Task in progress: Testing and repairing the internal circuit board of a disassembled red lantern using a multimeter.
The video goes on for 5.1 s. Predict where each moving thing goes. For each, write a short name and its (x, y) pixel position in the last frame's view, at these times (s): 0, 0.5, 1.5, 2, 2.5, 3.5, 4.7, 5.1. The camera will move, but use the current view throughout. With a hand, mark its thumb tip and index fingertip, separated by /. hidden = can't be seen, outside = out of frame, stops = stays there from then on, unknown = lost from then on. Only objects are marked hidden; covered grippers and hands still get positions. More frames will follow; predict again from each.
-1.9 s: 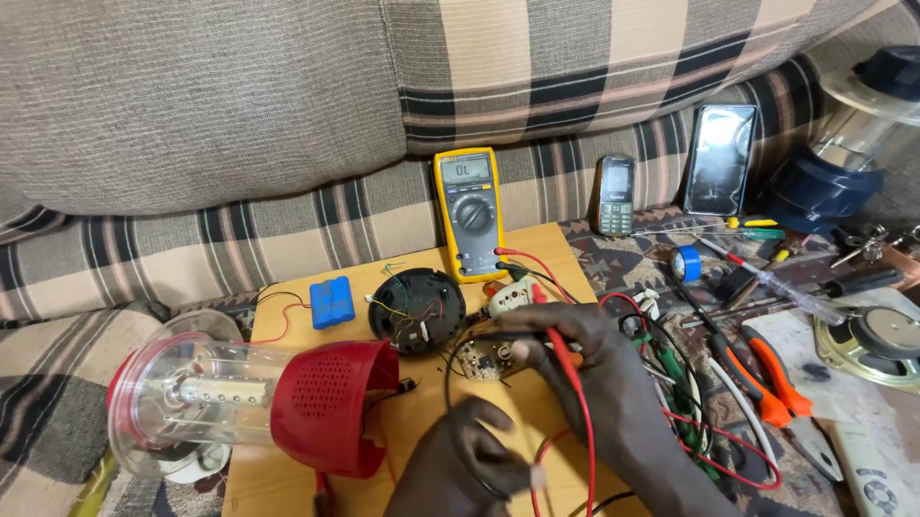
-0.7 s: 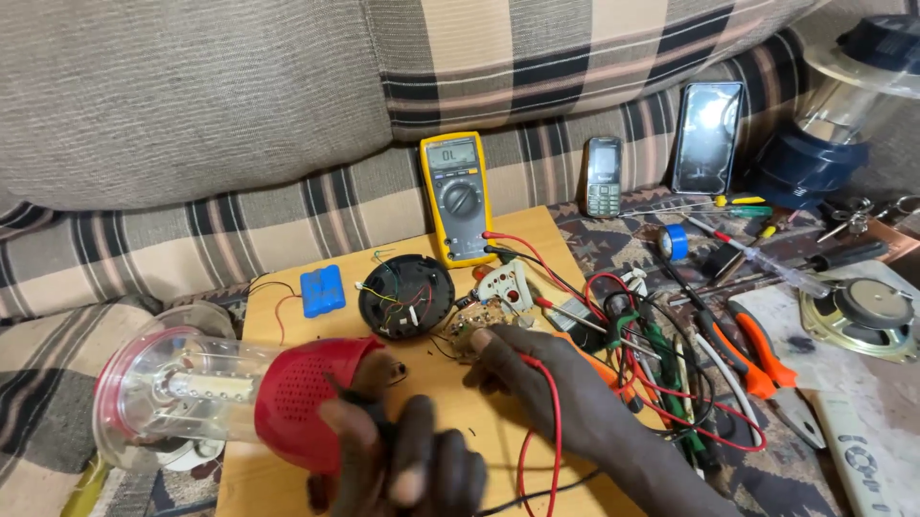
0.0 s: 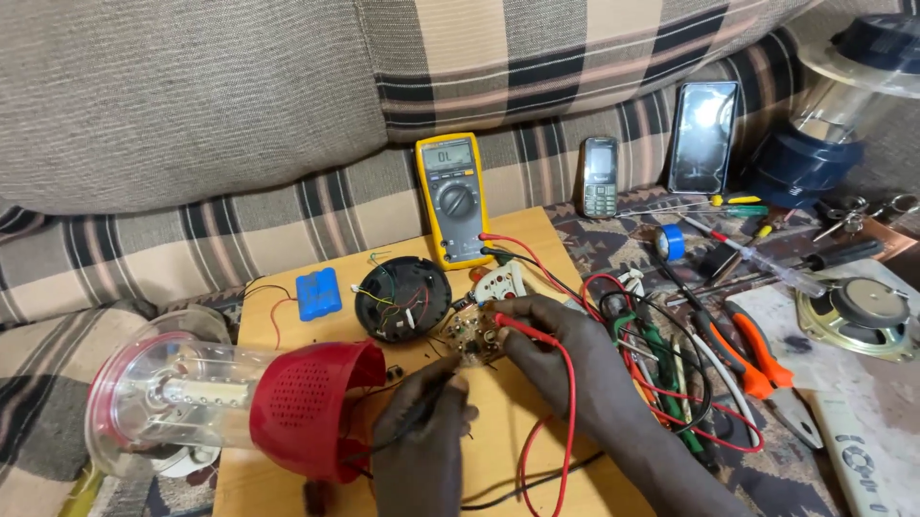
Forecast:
black multimeter probe: (420, 406) (392, 368) (393, 348) (397, 348) (398, 344) (396, 343) stops
small circuit board: (473, 336) (461, 337) (472, 338) (470, 343) (478, 338) (454, 338) stops
left hand: (456, 379)/(466, 358) (414, 344)/(420, 345) (420, 329)/(425, 325) (423, 329)/(429, 328) (423, 324)/(432, 314) (418, 329)/(419, 313) (405, 329)/(408, 314) (403, 335)/(410, 324)
right hand: (504, 332)/(490, 312) (497, 329)/(489, 317) (509, 316)/(501, 315) (491, 341)/(493, 301) (491, 369)/(496, 303) (492, 336)/(489, 325) (499, 332)/(493, 325) (496, 326)/(479, 317)

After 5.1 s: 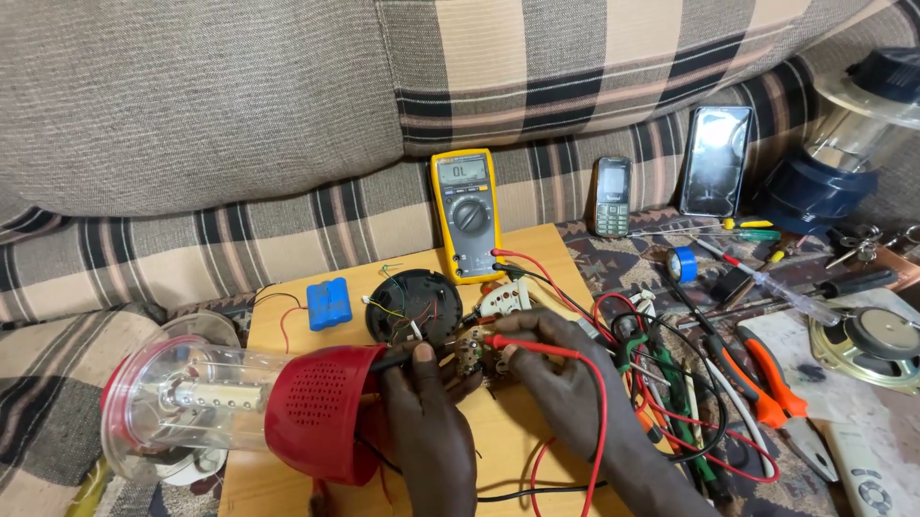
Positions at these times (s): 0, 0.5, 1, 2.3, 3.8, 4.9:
left hand: (416, 350)/(422, 339) (420, 350)/(421, 339) (420, 347)/(415, 341) (423, 350)/(418, 340) (428, 346)/(429, 336) (431, 349)/(442, 346)

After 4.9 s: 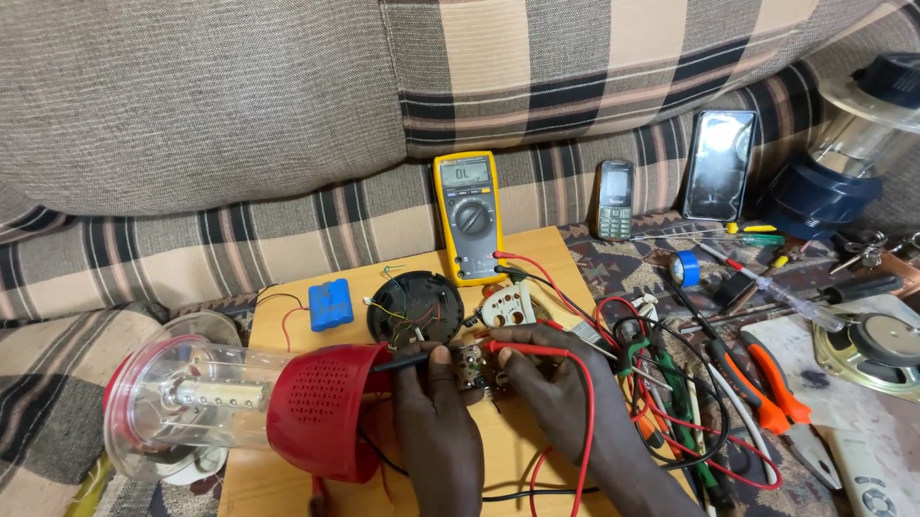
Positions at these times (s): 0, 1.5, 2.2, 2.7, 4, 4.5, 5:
red multimeter probe: (517, 348) (522, 344) (538, 325) (500, 347) (499, 340) (435, 480) (431, 385)
black multimeter probe: (408, 360) (406, 360) (417, 354) (418, 381) hidden (609, 317) (560, 299)
left hand: (432, 351)/(443, 348) (427, 350)/(431, 343) (435, 347)/(449, 336) (458, 344)/(478, 345) (514, 382)/(513, 363) (431, 384)/(425, 347) (447, 355)/(457, 344)
right hand: (504, 349)/(487, 338) (512, 348)/(497, 339) (519, 331)/(514, 309) (489, 360)/(477, 323) (520, 358)/(514, 344) (623, 299)/(591, 290) (557, 306)/(533, 345)

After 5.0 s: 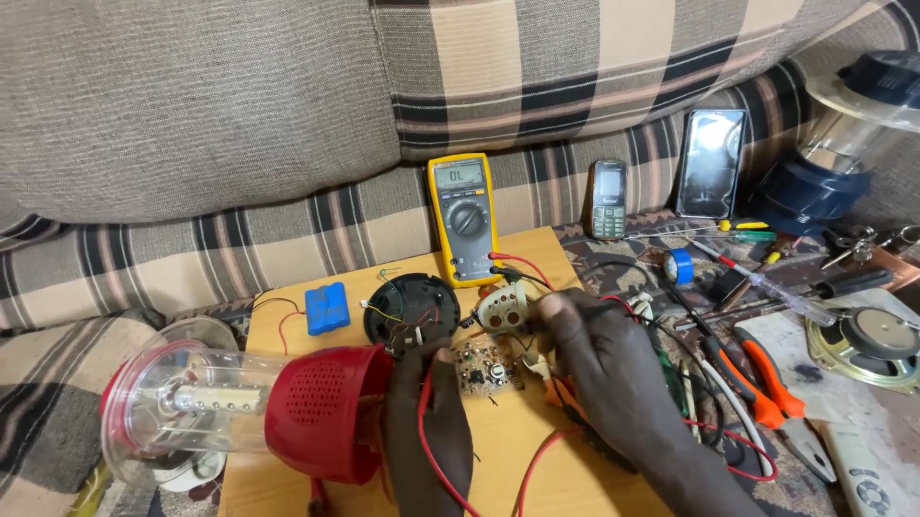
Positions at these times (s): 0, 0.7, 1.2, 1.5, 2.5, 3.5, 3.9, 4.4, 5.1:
red multimeter probe: (427, 385) (413, 388) (404, 376) (417, 374) (427, 376) (427, 371) (422, 371) (428, 370) (430, 362)
black multimeter probe: (553, 297) (563, 306) (567, 305) (576, 292) (662, 295) (600, 296) (594, 307) (552, 315) (537, 320)
left hand: (443, 355)/(453, 344) (433, 338)/(466, 326) (425, 348)/(431, 342) (466, 364)/(441, 341) (454, 354)/(446, 344) (468, 382)/(449, 336) (469, 380)/(446, 336) (474, 380)/(456, 338) (441, 351)/(442, 317)
right hand: (551, 304)/(528, 343) (554, 315)/(557, 307) (544, 317)/(545, 272) (555, 305)/(544, 272) (682, 259)/(676, 286) (613, 268)/(562, 264) (565, 296)/(538, 310) (522, 322)/(508, 292) (518, 329)/(503, 318)

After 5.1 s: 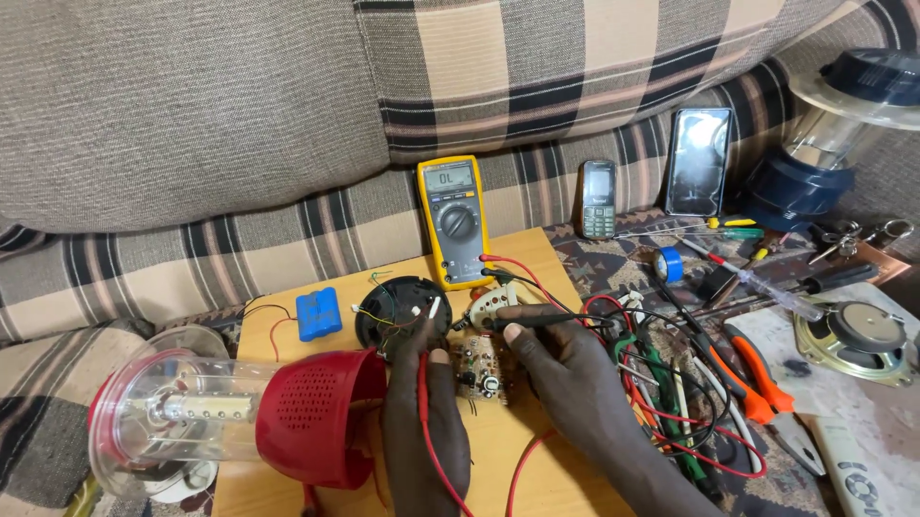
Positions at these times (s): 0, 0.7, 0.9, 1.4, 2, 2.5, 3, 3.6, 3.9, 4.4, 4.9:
red multimeter probe: (423, 365) (435, 377) (429, 377) (429, 379) (433, 379) (436, 379) (433, 378) (432, 378) (427, 379) (419, 381) (419, 380)
left hand: (434, 353)/(434, 319) (458, 352)/(451, 360) (449, 352)/(448, 356) (450, 353)/(449, 361) (452, 356)/(452, 363) (455, 356)/(453, 363) (455, 354)/(453, 361) (455, 352)/(454, 361) (450, 354)/(449, 363) (440, 354)/(443, 365) (439, 355)/(440, 364)
right hand: (509, 329)/(495, 319) (518, 328)/(500, 323) (512, 333)/(500, 330) (515, 341)/(499, 333) (514, 343)/(497, 340) (512, 341)/(498, 340) (515, 342)/(499, 337) (513, 341)/(500, 337) (514, 341)/(498, 336) (507, 343)/(492, 335) (505, 345)/(489, 335)

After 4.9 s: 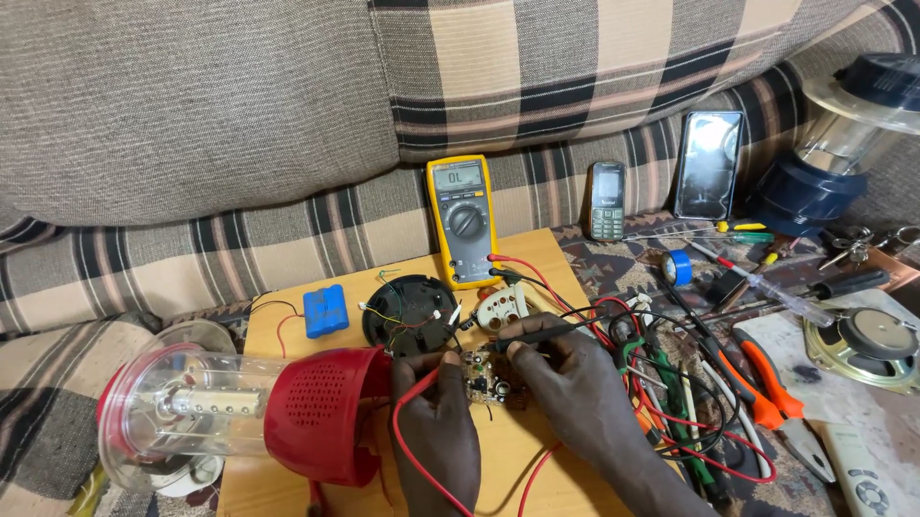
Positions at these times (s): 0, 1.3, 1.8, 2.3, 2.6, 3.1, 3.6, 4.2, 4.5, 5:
red multimeter probe: (425, 381) (428, 378) (429, 378) (430, 378) (427, 380) (424, 382) (434, 380) (441, 379) stops
black multimeter probe: (532, 337) (544, 330) (545, 331) (546, 330) (549, 327) (556, 325) (554, 326) stops
left hand: (446, 356)/(447, 365) (453, 351)/(455, 362) (453, 352)/(455, 362) (455, 352)/(455, 361) (453, 352)/(454, 360) (450, 355)/(452, 366) (461, 353)/(459, 362) (467, 355)/(467, 363) stops
right hand: (513, 347)/(498, 336) (526, 338)/(506, 334) (526, 339)/(503, 334) (524, 341)/(505, 334) (529, 335)/(512, 331) (543, 329)/(520, 333) (540, 328)/(522, 330) (534, 332)/(521, 333) stops

